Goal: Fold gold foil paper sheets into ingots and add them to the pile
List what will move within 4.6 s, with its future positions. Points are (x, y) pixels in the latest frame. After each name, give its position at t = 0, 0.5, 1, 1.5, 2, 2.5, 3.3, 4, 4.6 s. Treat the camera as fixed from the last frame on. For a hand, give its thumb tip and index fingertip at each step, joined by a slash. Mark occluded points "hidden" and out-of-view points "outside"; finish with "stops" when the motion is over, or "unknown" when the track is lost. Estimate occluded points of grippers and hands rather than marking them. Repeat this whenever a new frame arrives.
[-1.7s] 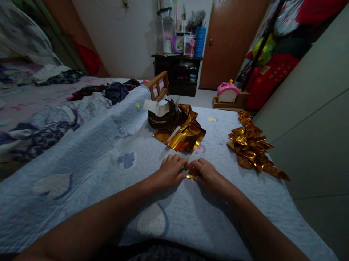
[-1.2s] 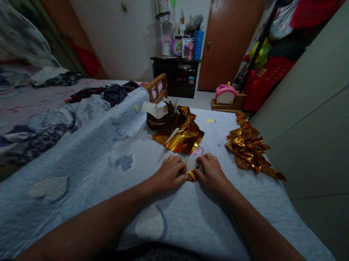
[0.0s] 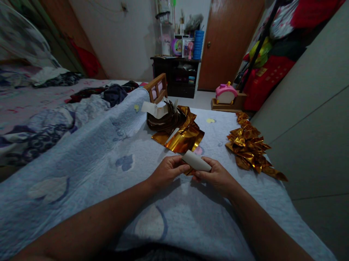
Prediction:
gold foil paper sheet with white backing: (195, 165) (192, 165) (192, 185) (192, 182) (192, 181) (190, 177) (185, 180) (188, 175) (190, 174)
left hand: (192, 167)/(193, 165) (193, 169)/(193, 171) (193, 183)/(193, 186) (193, 172)/(190, 180) (192, 169)/(190, 173) (190, 163)/(190, 165) (190, 166)/(187, 170) (191, 163)/(190, 164) (190, 164)/(189, 165)
right hand: (194, 174)/(192, 166) (190, 174)/(190, 167) (191, 171)/(195, 174) (194, 164)/(196, 171) (194, 167)/(192, 171) (195, 165)/(195, 170) (193, 169)/(193, 175) (196, 167)/(196, 169) (198, 169)/(197, 167)

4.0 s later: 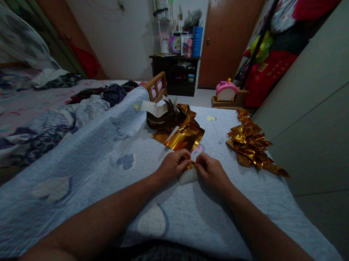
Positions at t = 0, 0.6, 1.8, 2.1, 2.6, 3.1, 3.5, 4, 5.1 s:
left hand: (192, 161)/(190, 162) (191, 162)/(190, 163) (191, 164)/(194, 164) (191, 164)/(194, 164) (192, 165)/(194, 167) (188, 167)/(192, 167) (185, 168)/(192, 166) stops
right hand: (197, 165)/(197, 166) (198, 167)/(198, 165) (203, 172)/(195, 167) (202, 173)/(194, 168) (195, 171)/(193, 174) (188, 178)/(185, 179) (185, 175)/(184, 177) (188, 172)/(187, 173) (189, 169)/(188, 172)

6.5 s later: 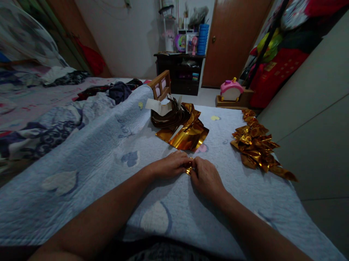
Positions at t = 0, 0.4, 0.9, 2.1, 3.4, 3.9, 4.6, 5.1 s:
right hand: (194, 170)/(193, 169) (193, 169)/(191, 170) (191, 170)/(188, 170) (195, 178)/(184, 177) (189, 175)/(186, 177) (190, 176)/(185, 178) (202, 180)/(199, 188) (201, 164)/(197, 165)

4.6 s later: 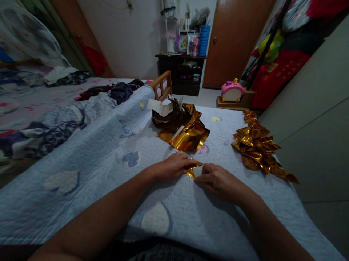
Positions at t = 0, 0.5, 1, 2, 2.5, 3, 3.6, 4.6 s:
left hand: (189, 170)/(197, 167) (187, 170)/(197, 167) (188, 169)/(190, 170) (192, 170)/(192, 170) (190, 170)/(189, 170) (193, 178)/(192, 179) (193, 182)/(194, 181) (197, 182)/(194, 182)
right hand: (203, 181)/(200, 189) (202, 165)/(198, 166) (201, 167)/(198, 169) (195, 169)/(189, 170) (197, 173)/(191, 173) (199, 181)/(193, 176) (204, 188)/(192, 175) (202, 180)/(192, 173)

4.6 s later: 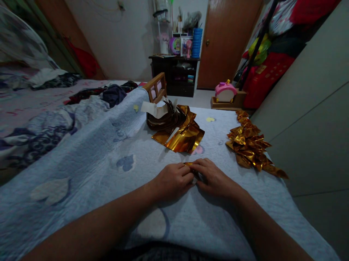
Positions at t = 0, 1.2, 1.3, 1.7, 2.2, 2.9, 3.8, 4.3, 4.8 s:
left hand: (193, 182)/(190, 183) (190, 177)/(191, 180) (190, 177)/(191, 179) (189, 175)/(190, 177) (188, 175)/(188, 177) (188, 175)/(187, 177) stops
right hand: (198, 180)/(188, 174) (200, 178)/(189, 173) (196, 178)/(192, 177) (194, 176)/(194, 177) (199, 171)/(195, 174) (193, 176)/(194, 177) stops

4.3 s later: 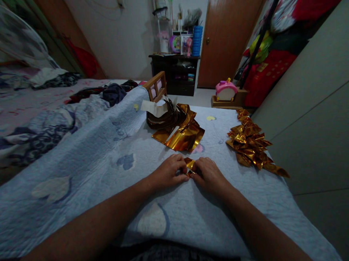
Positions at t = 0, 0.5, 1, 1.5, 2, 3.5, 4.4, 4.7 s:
left hand: (187, 178)/(186, 175) (187, 175)/(185, 175) (187, 173)/(184, 174) (185, 173)/(184, 173) (185, 172)/(184, 175) (181, 174)/(190, 160) (186, 172)/(186, 173) (186, 171)/(187, 174)
right hand: (193, 173)/(194, 173) (192, 173)/(194, 173) (190, 173)/(194, 172) (191, 172)/(194, 172) (190, 172)/(194, 172) (199, 176)/(198, 172) stops

